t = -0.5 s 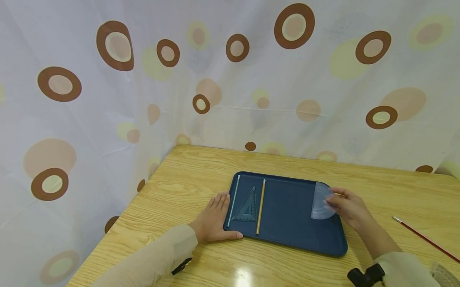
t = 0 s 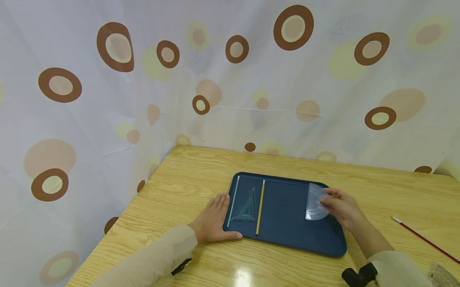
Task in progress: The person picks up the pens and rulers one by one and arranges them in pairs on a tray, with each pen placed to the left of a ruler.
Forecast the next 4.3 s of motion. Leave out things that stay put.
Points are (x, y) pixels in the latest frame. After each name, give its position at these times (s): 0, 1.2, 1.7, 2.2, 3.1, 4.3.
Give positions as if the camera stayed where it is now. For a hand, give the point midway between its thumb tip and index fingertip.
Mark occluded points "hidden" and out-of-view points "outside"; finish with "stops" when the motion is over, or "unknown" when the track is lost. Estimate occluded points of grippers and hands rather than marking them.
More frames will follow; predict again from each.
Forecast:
clear plastic protractor: (316, 202) (300, 205) (295, 205) (288, 206) (277, 207) (274, 209)
right hand: (322, 193) (305, 196) (299, 196) (295, 196) (285, 196) (284, 200)

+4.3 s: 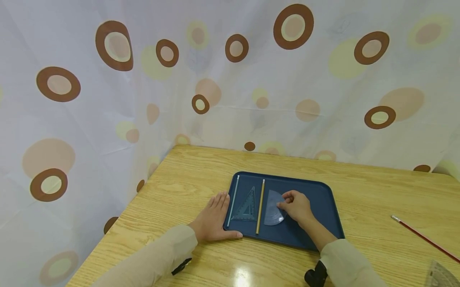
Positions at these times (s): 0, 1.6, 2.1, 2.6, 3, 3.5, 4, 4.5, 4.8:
right hand: (284, 200) (288, 195) (293, 191) (299, 189) (304, 188) (311, 188) (319, 188) (331, 191) (336, 194)

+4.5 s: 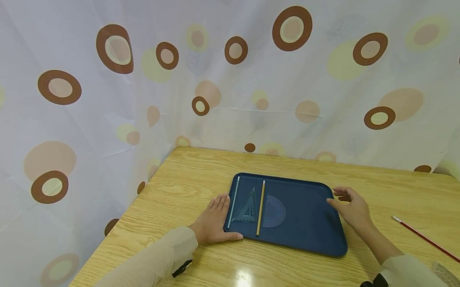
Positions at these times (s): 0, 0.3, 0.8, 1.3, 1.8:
right hand: (331, 192) (336, 194) (347, 198) (358, 202) (371, 204)

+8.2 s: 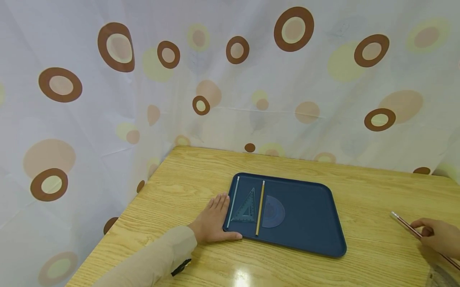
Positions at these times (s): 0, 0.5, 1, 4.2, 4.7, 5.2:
red pencil: hidden hidden (420, 236) (370, 215) (360, 213) (346, 210)

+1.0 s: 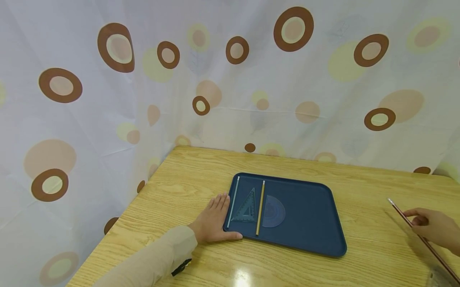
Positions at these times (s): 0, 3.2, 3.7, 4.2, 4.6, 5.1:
red pencil: (420, 235) (370, 215) (361, 212) (346, 209) (334, 207) (321, 208)
right hand: (406, 216) (371, 197) (362, 195) unknown

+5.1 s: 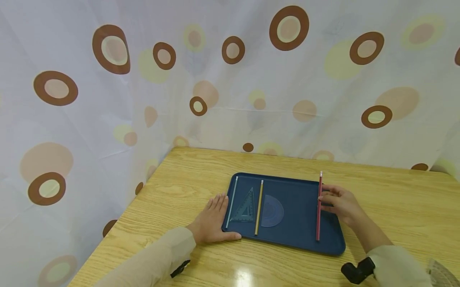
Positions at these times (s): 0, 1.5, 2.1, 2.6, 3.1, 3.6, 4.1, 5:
red pencil: (319, 206) (298, 209) (292, 209) (291, 210) (290, 211) stops
right hand: (318, 189) (301, 192) (297, 193) (296, 196) (294, 197) (294, 199) (293, 200) (295, 191)

